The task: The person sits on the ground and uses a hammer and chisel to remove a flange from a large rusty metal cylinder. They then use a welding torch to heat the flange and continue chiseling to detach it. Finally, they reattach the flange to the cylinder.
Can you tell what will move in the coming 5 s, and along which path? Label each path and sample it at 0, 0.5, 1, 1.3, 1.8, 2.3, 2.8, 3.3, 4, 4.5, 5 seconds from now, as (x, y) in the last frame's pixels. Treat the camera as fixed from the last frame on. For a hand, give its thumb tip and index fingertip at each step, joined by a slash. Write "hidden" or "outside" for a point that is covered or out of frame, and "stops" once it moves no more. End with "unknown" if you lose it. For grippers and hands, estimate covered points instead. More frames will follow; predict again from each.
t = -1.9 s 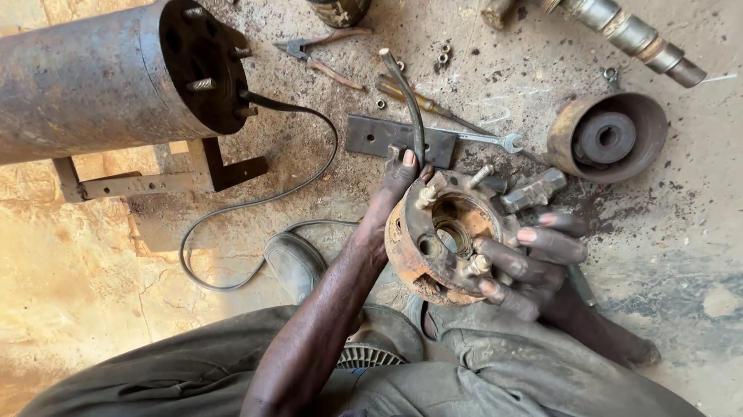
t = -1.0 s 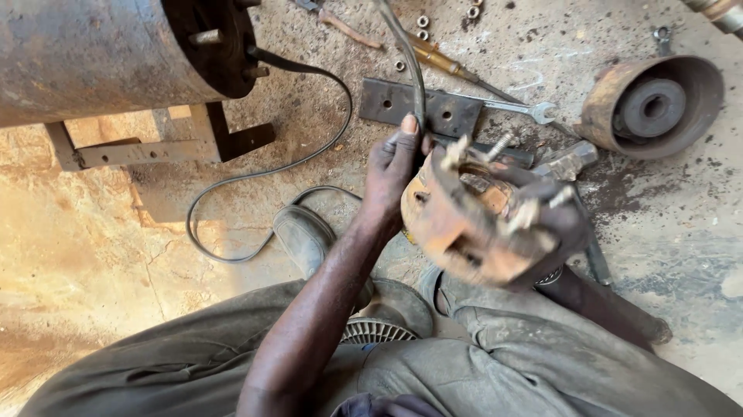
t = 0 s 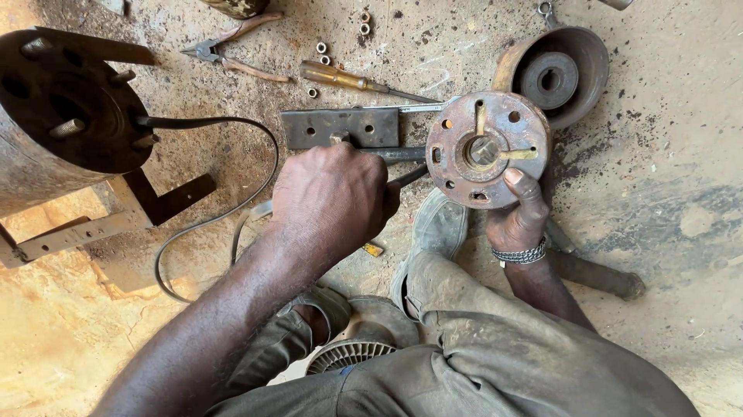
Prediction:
rusty round metal flange: (488, 149) (489, 153) (487, 155) (592, 127) outside hidden hidden outside outside outside outside
black flat power cable: (163, 249) (169, 248) (165, 257) (171, 258) (176, 371) (374, 174) (408, 265) (312, 127) (350, 79) (678, 6) (638, 5)
left hand: (395, 183)/(355, 195) (371, 166)/(338, 191) (448, 151)/(426, 156) (369, 218)/(371, 230) (554, 236)/(505, 164) (294, 216)/(286, 225) (357, 324)/(372, 282) (235, 178)/(247, 162) (235, 191)/(260, 168) (635, 66)/(597, 57) (459, 16)/(440, 19)
right hand: (514, 176)/(516, 142) (511, 181)/(522, 137) (516, 182)/(527, 137) (625, 171)/(624, 113) unknown

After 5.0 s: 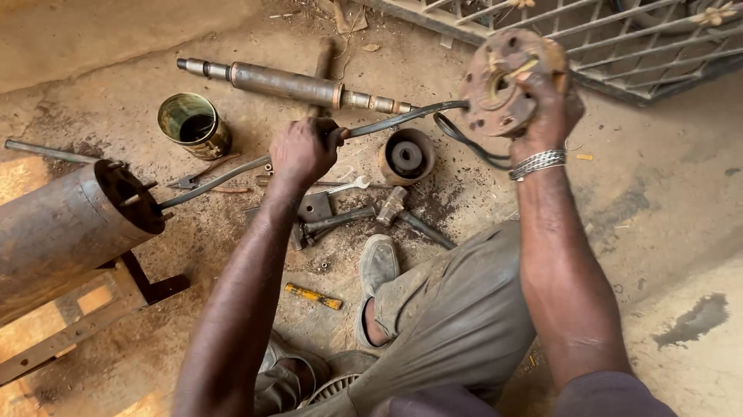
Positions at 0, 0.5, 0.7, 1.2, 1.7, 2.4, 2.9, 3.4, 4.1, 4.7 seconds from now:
rusty round metal flange: (513, 83) (371, 124) (365, 125) (395, 134) (402, 132) (387, 147) (387, 149) (372, 152) (313, 170) (297, 154)
black flat power cable: (424, 111) (447, 122) (335, 160) (341, 154) (355, 147) (444, 122) (444, 122) (452, 122) (430, 157) (402, 131)
left hand: (345, 130)/(337, 135) (329, 153)/(296, 139) (252, 197)/(268, 193) (278, 179)/(273, 166) (301, 169)/(292, 164) (296, 166)/(290, 159) (292, 169)/(275, 162) (331, 168)/(322, 164) (277, 184)/(276, 177) (204, 198)/(209, 196)
right hand: (525, 78)/(542, 61) (367, 122)/(408, 107) (362, 129)/(398, 107) (394, 131)/(410, 115) (405, 127)/(416, 119) (392, 145)/(400, 136) (394, 148)/(402, 138) (379, 151)/(390, 144) (312, 169)/(328, 153) (295, 158)/(311, 147)

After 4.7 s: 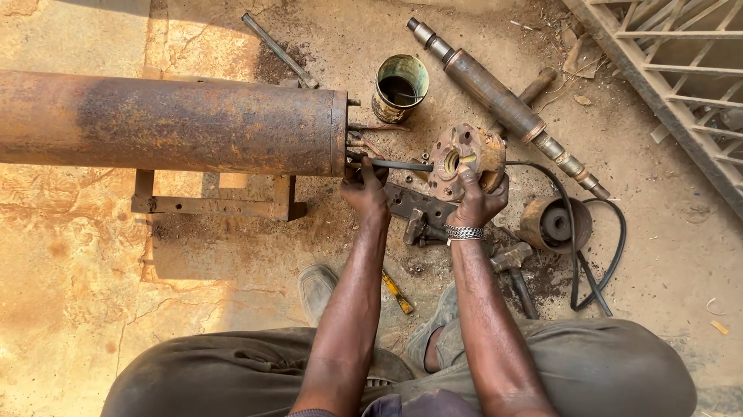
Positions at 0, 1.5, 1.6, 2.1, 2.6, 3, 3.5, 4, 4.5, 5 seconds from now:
rusty round metal flange: (467, 163) (399, 135) (397, 134) (380, 133) (370, 140) (366, 137) (356, 138) stops
large rusty metal cylinder: (168, 124) (170, 128) (167, 127) (160, 123) (157, 124) (188, 125) (147, 116) stops
small metal-handled hammer: (425, 232) (425, 232) (425, 232) (425, 232) (425, 232) (437, 235) (441, 173) (396, 153) (413, 153) (405, 166)
left hand: (365, 152)/(367, 151) (194, 74)/(208, 95) (191, 72)/(206, 94) (268, 88)/(245, 67) (325, 196)/(361, 165) (323, 189)/(358, 160) (316, 183)/(347, 157) (308, 186)/(343, 160) (296, 173)/(346, 161) (292, 167)/(342, 157)
right hand: (465, 167)/(481, 165) (417, 141)/(439, 136) (414, 139)/(432, 133) (396, 134)/(420, 127) (426, 159)/(436, 134) (434, 246)/(439, 214) (432, 182)/(427, 165) (401, 149)/(406, 139) (404, 150)/(410, 136) (409, 177)/(411, 157)

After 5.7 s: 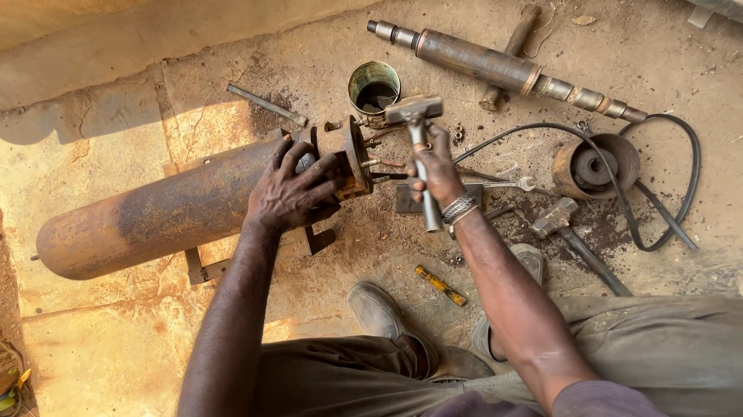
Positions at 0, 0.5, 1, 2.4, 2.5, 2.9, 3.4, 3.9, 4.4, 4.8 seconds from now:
large rusty metal cylinder: (174, 208) (173, 206) (174, 207) (174, 209) (174, 209) (174, 209) (179, 210) (190, 211) (192, 194) (210, 176)
small metal-handled hammer: (420, 145) (399, 148) (411, 176) (404, 148) (417, 143) (415, 154) (422, 243) stops
left hand: (311, 201)/(340, 181) (324, 210)/(333, 185) (322, 205)/(337, 180) (320, 198)/(344, 171) (329, 207)/(343, 177) (332, 214)/(344, 176) (326, 157)/(308, 120) (284, 166)/(268, 157) (263, 183)/(256, 177) (278, 203)/(252, 171)
right hand: (411, 148)/(413, 131) (398, 157)/(398, 136) (412, 181)/(409, 163) (408, 152)/(408, 128) (416, 143)/(418, 121) (408, 160)/(420, 127) (437, 258)/(430, 220) (387, 88)/(386, 86) (395, 121)/(401, 126) (379, 127)/(393, 121)

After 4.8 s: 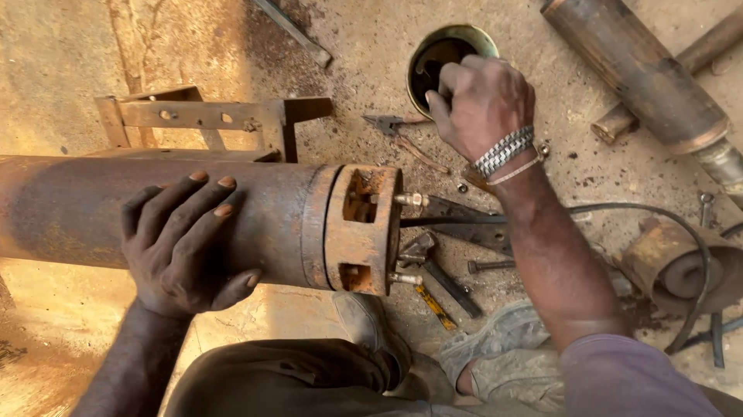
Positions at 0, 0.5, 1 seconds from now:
large rusty metal cylinder: (151, 218) (218, 207) (147, 207)
left hand: (259, 264)/(225, 202) (254, 295)/(279, 238) (289, 229)/(338, 243)
right hand: (433, 100)/(456, 95) (470, 283)/(465, 268) (496, 251)/(490, 230)

